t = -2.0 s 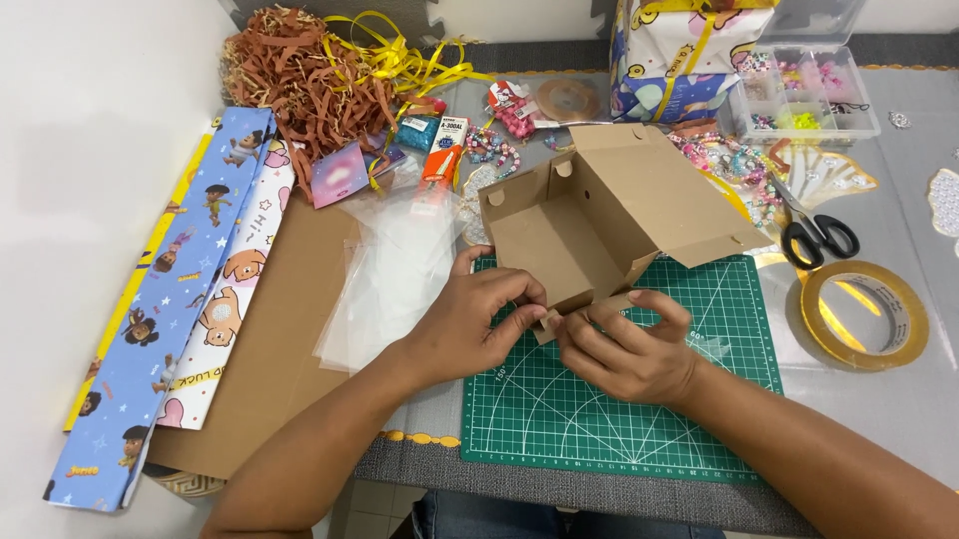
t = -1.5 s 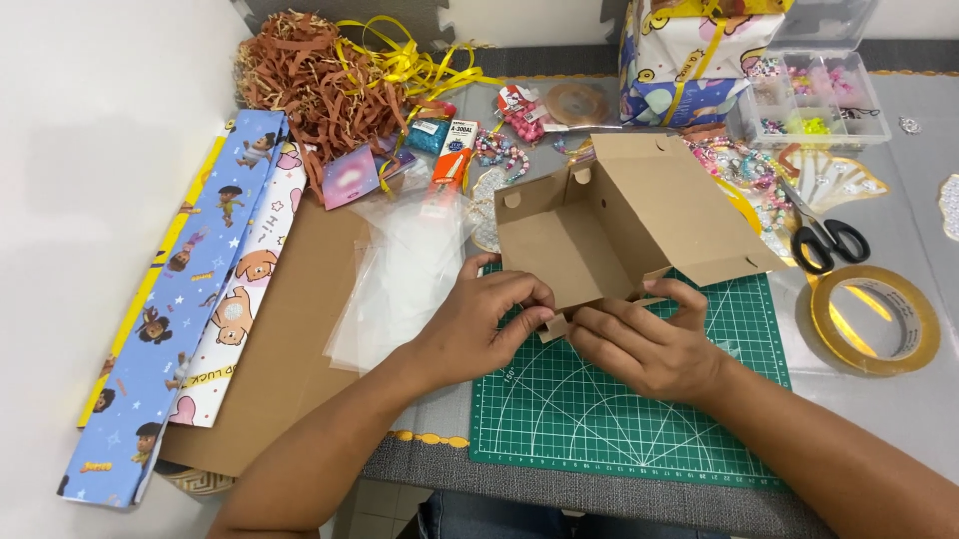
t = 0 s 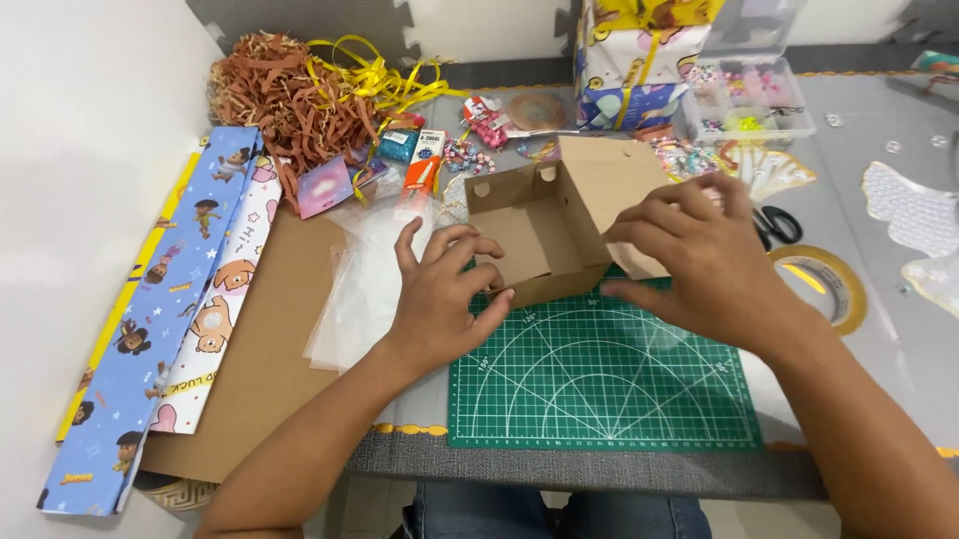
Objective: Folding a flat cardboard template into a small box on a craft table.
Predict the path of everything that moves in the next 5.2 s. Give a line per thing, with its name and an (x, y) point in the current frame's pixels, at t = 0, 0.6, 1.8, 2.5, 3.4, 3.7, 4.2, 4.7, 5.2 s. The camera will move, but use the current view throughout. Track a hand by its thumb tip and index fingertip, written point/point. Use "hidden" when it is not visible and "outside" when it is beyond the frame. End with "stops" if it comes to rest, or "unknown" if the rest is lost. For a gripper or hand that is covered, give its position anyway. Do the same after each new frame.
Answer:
left hand: (510, 290)/(493, 297) (575, 262)/(578, 257) (565, 261)/(569, 264) (572, 263)/(574, 261) (576, 266)/(580, 271) (572, 267)/(574, 268) (564, 264)/(567, 261) (562, 267)/(566, 269) (586, 300)/(572, 276)
right hand: (604, 288)/(612, 242) (594, 260)/(593, 259) (590, 270)/(592, 282) (582, 283)/(589, 297) (584, 271)/(593, 294) (581, 286)/(595, 298) (588, 250)/(587, 271) (573, 266)/(581, 272) (582, 265)/(583, 253)

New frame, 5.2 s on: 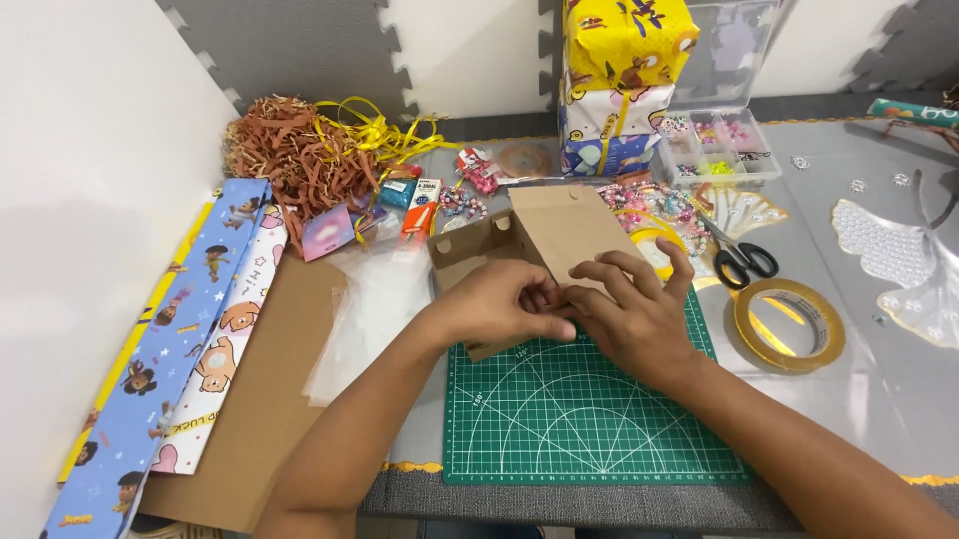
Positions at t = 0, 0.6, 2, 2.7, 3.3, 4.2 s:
brown cardboard box with lid: (532, 262) (532, 261) (525, 260) (537, 257) (524, 259) (545, 292)
left hand: (569, 334)/(557, 312) (547, 340)/(546, 309) (547, 313)/(555, 311) (540, 311)/(542, 319) (552, 305)/(549, 323) (448, 223)/(473, 212)
right hand: (567, 302)/(566, 290) (572, 322)/(567, 301) (571, 297)/(570, 299) (583, 290)/(591, 284) (602, 251)/(594, 294) (599, 266)/(587, 256)

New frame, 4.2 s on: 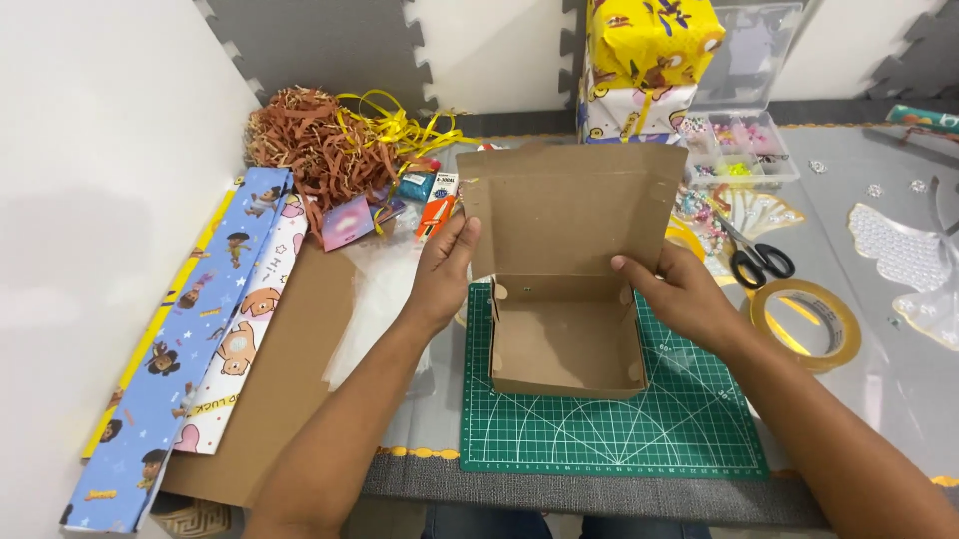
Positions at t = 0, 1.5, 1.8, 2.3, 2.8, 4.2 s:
brown cardboard box with lid: (566, 284) (566, 301) (565, 302) (570, 309) (567, 293) (570, 293)
left hand: (474, 213)/(498, 203) (482, 231)/(491, 210) (482, 225)/(486, 203) (511, 249)/(506, 226) (498, 239)/(515, 208) (451, 223)/(479, 198)
right hand: (621, 261)/(608, 250) (680, 225)/(659, 191) (692, 244)/(654, 188) (656, 248)/(661, 221) (666, 230)/(634, 191) (639, 247)/(626, 231)

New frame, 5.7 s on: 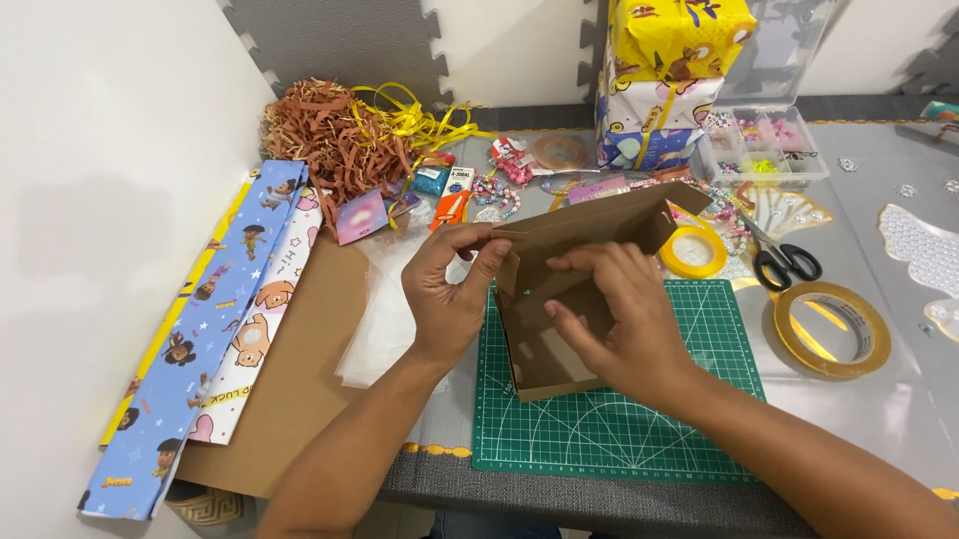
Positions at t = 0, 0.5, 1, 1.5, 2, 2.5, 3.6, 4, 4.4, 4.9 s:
brown cardboard box with lid: (575, 296) (576, 298) (567, 284) (556, 273) (540, 259) (547, 256) (545, 278) (539, 276) (555, 267) (578, 276)
left hand: (505, 241)/(498, 230) (514, 253)/(504, 236) (513, 245)/(491, 208) (480, 232)/(474, 246) (470, 226)/(460, 204) (470, 227)/(457, 213) (471, 243)/(473, 220) (472, 265)/(469, 190) (486, 256)/(475, 203) (504, 262)/(500, 224)
right hand: (549, 307)/(554, 267) (516, 304)/(532, 262) (545, 257)/(546, 233) (621, 183)/(638, 137) (598, 186)/(628, 123) (638, 164)/(650, 128) (542, 208)/(525, 211) (524, 222)/(524, 228) (525, 272)/(543, 274) (546, 255)/(541, 249)

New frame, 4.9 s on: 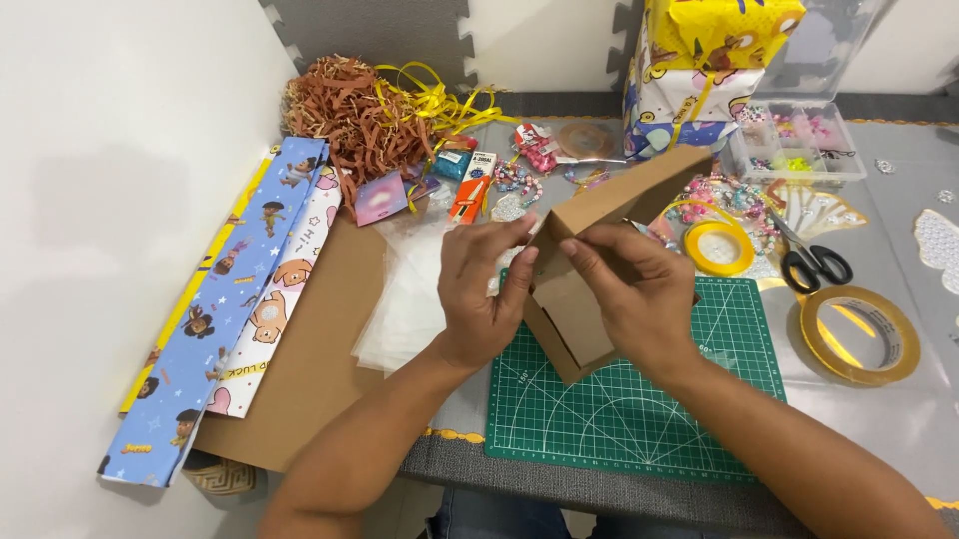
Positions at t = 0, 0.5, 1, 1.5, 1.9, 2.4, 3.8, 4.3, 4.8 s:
left hand: (531, 252)/(530, 213) (530, 247)/(532, 236) (538, 247)/(538, 244) (542, 255)/(540, 251) (544, 256)/(544, 253) (540, 250)/(538, 249) (547, 264)/(554, 249) (553, 274)/(571, 261) (545, 271)/(556, 258)
right hand: (574, 247)/(569, 240) (558, 248)/(563, 245) (556, 256)/(560, 253) (555, 261)/(564, 256) (556, 261)/(565, 258) (553, 261)/(559, 257) (545, 264)/(535, 261) (546, 262)/(538, 258) (574, 299)/(554, 274)

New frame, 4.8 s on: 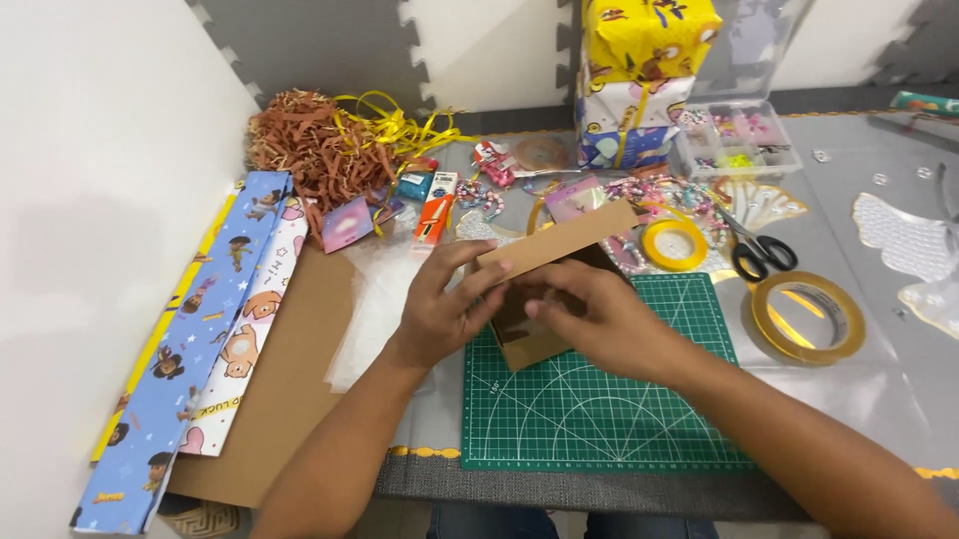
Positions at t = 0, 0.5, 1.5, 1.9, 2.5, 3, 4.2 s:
brown cardboard box with lid: (557, 281) (564, 292) (528, 304) (530, 303) (527, 300) (527, 302) (529, 295)
left hand: (502, 282)/(510, 269) (524, 253)/(530, 247) (579, 284)/(580, 273) (597, 329)/(571, 322) (600, 305)/(595, 303) (599, 305)/(592, 300) (605, 314)/(602, 314)
right hand: (530, 307)/(511, 284) (619, 252)/(613, 212) (609, 294)/(609, 287) (616, 291)/(624, 288) (610, 299)/(613, 297) (609, 302)/(615, 302) (611, 306)/(615, 305)

